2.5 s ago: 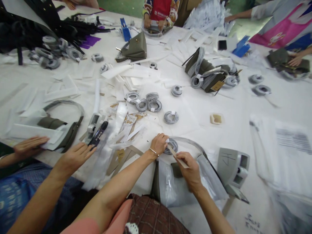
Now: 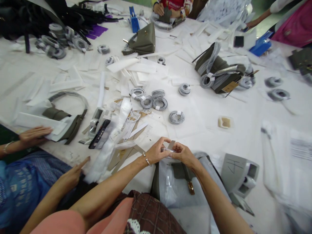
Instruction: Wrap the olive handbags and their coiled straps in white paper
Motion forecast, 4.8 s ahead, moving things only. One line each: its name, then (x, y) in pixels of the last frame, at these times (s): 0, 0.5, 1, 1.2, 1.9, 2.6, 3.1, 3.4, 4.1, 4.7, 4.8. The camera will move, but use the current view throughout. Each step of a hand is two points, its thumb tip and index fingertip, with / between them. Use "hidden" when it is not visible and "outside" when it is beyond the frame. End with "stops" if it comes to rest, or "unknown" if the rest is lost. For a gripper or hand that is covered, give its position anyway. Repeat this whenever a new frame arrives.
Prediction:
coiled grey wrapped strap: (167, 155) (167, 154) (165, 154) (165, 153) (163, 153) (165, 151) (167, 152) (167, 152) (165, 151) (160, 152) (160, 152)
white paper strip: (171, 146) (169, 150) (165, 150) (166, 150) (166, 149) (165, 144) stops
left hand: (170, 153)/(170, 142) (170, 158)/(172, 142) (167, 155)/(165, 150) (167, 154)/(165, 150) (165, 148)/(164, 146) (164, 144)/(162, 142) (164, 144)/(164, 142) (164, 143)/(163, 142) (164, 144)/(162, 142) stops
right hand: (168, 154)/(171, 149) (168, 155)/(169, 151) (168, 150)/(169, 151) (170, 152)/(168, 152) (168, 151)/(166, 147) (257, 203)/(256, 200) (250, 201)/(243, 197) (255, 208)/(248, 202) (229, 219)/(228, 215) (164, 146)/(164, 150) (164, 146)/(165, 151)

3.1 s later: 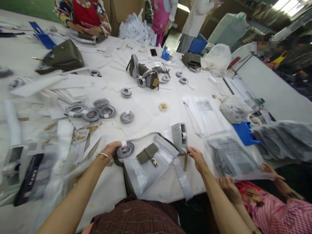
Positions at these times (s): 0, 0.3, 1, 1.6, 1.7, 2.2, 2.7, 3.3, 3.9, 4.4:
coiled grey wrapped strap: (125, 150) (125, 150) (127, 150) (124, 154) (124, 154) (125, 153) (125, 152) (128, 151) (130, 147) (129, 144)
left hand: (123, 145)/(123, 144) (123, 144)/(122, 144) (123, 145)/(122, 145) (123, 147)/(122, 145) (123, 147)/(122, 145) (122, 144)/(122, 146) (116, 140)/(122, 145) (116, 140)/(121, 148) (127, 147)/(125, 142) (126, 142)/(125, 139)
right hand: (188, 147)/(187, 148) (189, 149)/(188, 149) (183, 167)/(184, 165) (121, 146)/(124, 150) (122, 146)/(125, 150) (122, 145)/(126, 153) (124, 149)/(122, 144) (129, 146)/(126, 142) (175, 171)/(179, 170) (159, 161)/(163, 158)

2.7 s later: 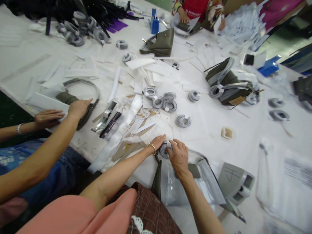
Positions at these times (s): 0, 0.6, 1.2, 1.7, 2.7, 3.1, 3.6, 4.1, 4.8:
olive handbag with gold clasp, wrapped in white paper: (188, 184) (188, 184) (188, 184) (188, 183) (188, 181) (190, 181) (196, 191) (201, 222) (189, 185)
coiled grey wrapped strap: (166, 150) (168, 150) (171, 149) (171, 144) (172, 142) (173, 142) (168, 140) (161, 136) (175, 139)
white paper strip: (169, 144) hidden hidden hidden hidden hidden hidden hidden (171, 133)
left hand: (166, 135)/(166, 142) (165, 135)/(165, 143) (170, 147)/(171, 142) (171, 142)/(171, 138) (170, 140)/(171, 136) (170, 138)/(170, 135) (166, 137)/(166, 134) (162, 131)/(163, 129) (171, 136)/(172, 132)
right hand: (169, 149)/(169, 142) (172, 148)/(170, 142) (211, 218)/(212, 217) (198, 189)/(197, 186) (199, 188)/(196, 184) (201, 190)/(197, 186) (205, 205)/(207, 194) (218, 231)/(215, 214) (197, 194)/(196, 187)

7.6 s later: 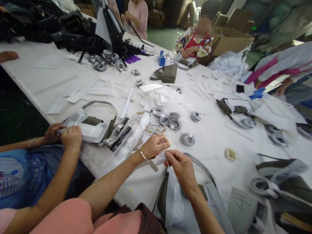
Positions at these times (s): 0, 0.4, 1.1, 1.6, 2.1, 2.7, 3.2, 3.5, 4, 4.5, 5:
brown hang tag with string: (159, 157) (157, 162) (162, 172) (201, 186) hidden hidden hidden hidden (169, 177) (169, 170) (171, 169)
left hand: (172, 144)/(167, 147) (170, 155)/(168, 151) (177, 171)/(171, 169) (172, 163)/(171, 163) (169, 167)/(171, 165) (165, 166)/(167, 167) (167, 167)/(166, 169) (167, 166)/(166, 169) (165, 170)/(163, 171) (164, 166)/(163, 167) (165, 165)/(163, 166)
right hand: (166, 153)/(164, 155) (175, 157)/(171, 151) (186, 165)/(184, 172) (194, 159)/(190, 153) (173, 173)/(170, 172) (170, 162)/(174, 174) (169, 162)/(173, 176) (169, 161)/(173, 175) (170, 168)/(169, 168) (170, 171)/(166, 167) (171, 167)/(169, 171)

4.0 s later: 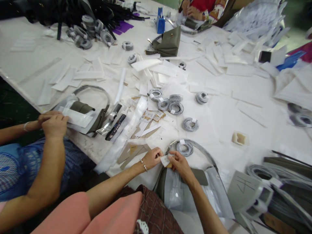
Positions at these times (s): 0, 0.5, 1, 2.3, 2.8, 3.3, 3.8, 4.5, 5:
olive handbag with gold clasp, wrapped in white paper: (193, 190) (193, 190) (193, 190) (193, 190) (193, 190) (192, 186) (191, 184) (189, 184) (185, 175)
brown hang tag with string: (168, 164) (168, 157) (170, 156) (162, 156) (161, 154) (157, 157) (147, 157) (155, 171) (159, 150)
left hand: (164, 157)/(161, 158) (163, 153)/(162, 154) (164, 152)/(162, 153) (166, 157)/(163, 157) (157, 154)/(157, 155) (155, 157)/(157, 157) (146, 155)/(144, 155) (157, 169)/(154, 172) (162, 152)/(158, 150)
right hand: (168, 156)/(168, 154) (169, 158)/(165, 154) (170, 155)/(168, 158) (164, 154)/(165, 155) (164, 157)/(162, 150) (162, 159)/(160, 152) (167, 157)/(164, 150) (203, 197)/(198, 197) (198, 198)/(190, 189)

